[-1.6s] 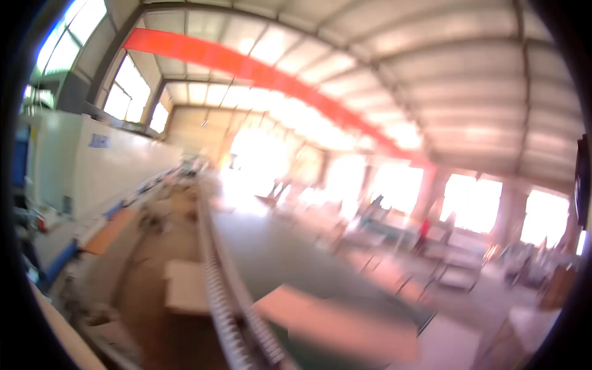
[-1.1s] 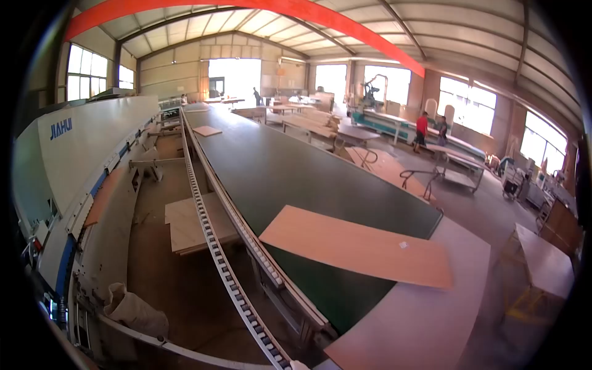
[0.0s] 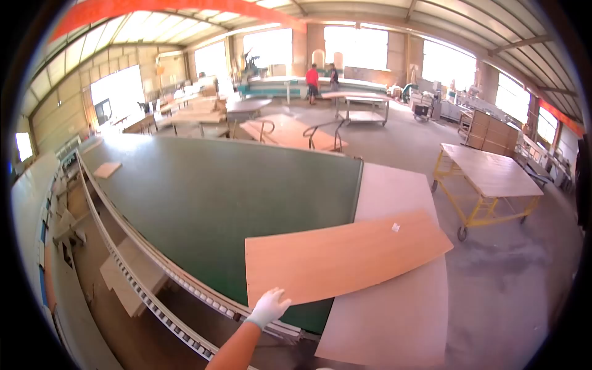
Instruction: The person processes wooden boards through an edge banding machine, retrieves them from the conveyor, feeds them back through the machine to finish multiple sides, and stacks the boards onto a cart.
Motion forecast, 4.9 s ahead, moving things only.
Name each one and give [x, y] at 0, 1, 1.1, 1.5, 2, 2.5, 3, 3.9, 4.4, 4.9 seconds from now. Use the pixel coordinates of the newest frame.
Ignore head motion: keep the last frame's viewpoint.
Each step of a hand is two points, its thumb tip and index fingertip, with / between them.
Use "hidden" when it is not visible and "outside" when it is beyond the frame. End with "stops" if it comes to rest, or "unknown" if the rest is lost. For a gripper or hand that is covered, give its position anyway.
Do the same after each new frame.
long wooden board with white label: hidden [392, 290] [394, 291] [391, 295] [371, 282] [391, 300] [408, 328] hidden hidden hidden

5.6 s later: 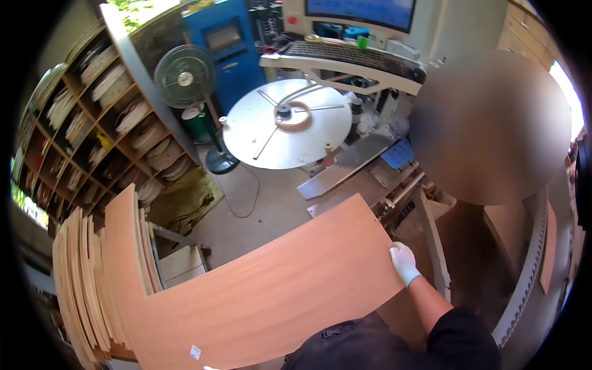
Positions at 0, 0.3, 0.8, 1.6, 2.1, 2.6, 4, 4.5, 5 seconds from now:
long wooden board with white label: [273, 296] [294, 273] [326, 250] [359, 234] [387, 215] [398, 211] [520, 160] stops
wooden board with red sticker: [549, 248] [549, 248] [549, 248] [549, 248] [549, 248] [549, 248] [549, 248] outside outside
left hand: [204, 362]/[209, 351] [234, 364]/[228, 357] [272, 357]/[245, 345] [318, 321]/[330, 314] [292, 332]/[303, 335] [266, 304]/[256, 294] [410, 333]/[407, 326] outside outside
right hand: [391, 245]/[392, 245] [410, 237]/[414, 225] [433, 214]/[432, 212] [460, 182]/[454, 180] [458, 193]/[454, 191] [419, 238]/[415, 234] outside unknown

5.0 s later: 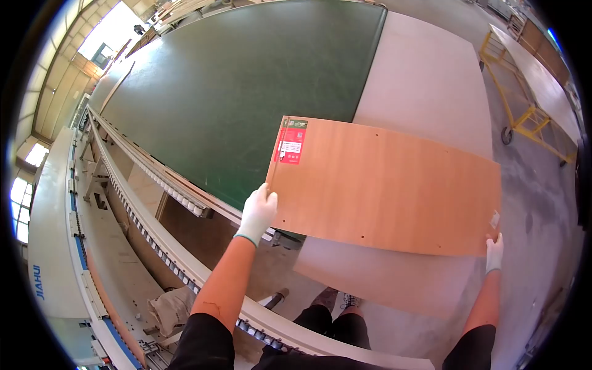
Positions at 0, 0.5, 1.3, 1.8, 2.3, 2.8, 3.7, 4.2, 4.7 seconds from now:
wooden board with red sticker: [388, 190] [425, 229] [471, 315] outside outside outside outside [241, 363] hidden
left hand: [266, 193]/[261, 185] [311, 211]/[298, 195] [400, 294]/[380, 280] outside/[422, 362] outside outside outside outside unknown
right hand: [489, 235]/[497, 229] [495, 280]/[491, 282] [505, 344]/[501, 340] outside outside outside [354, 315]/[357, 302] [416, 223]/[413, 227] unknown

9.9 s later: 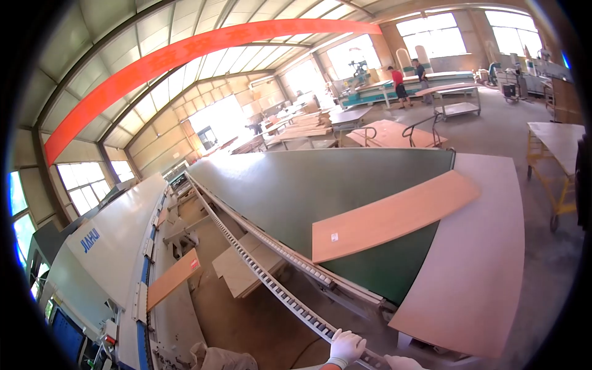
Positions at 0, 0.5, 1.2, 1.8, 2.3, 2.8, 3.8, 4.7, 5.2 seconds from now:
long grooved wooden board with white label: [396, 216] [396, 216] [432, 238] [455, 241] [458, 247] [450, 258] [392, 326] outside outside
left hand: [364, 338]/[359, 340] [366, 339]/[359, 342] [375, 267]/[372, 271] [404, 263]/[398, 248] [409, 268]/[410, 266] [378, 296]/[382, 294] outside outside unknown
right hand: outside/[386, 358] outside/[387, 362] [400, 362]/[402, 354] [435, 305]/[433, 303] [452, 322]/[445, 324] [399, 339]/[392, 339] [476, 315]/[466, 314] [498, 309]/[498, 301] unknown

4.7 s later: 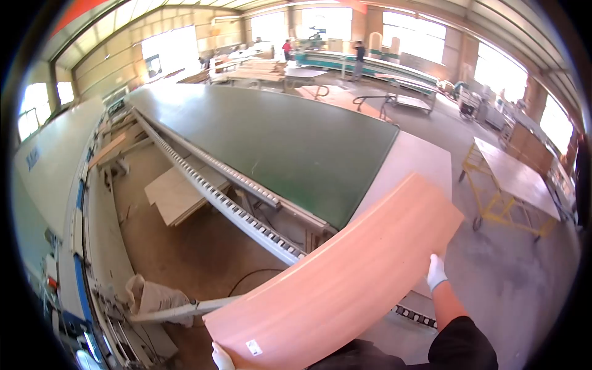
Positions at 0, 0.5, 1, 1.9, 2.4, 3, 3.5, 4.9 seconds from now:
long grooved wooden board with white label: [347, 282] [332, 285] [316, 287] outside outside outside outside outside

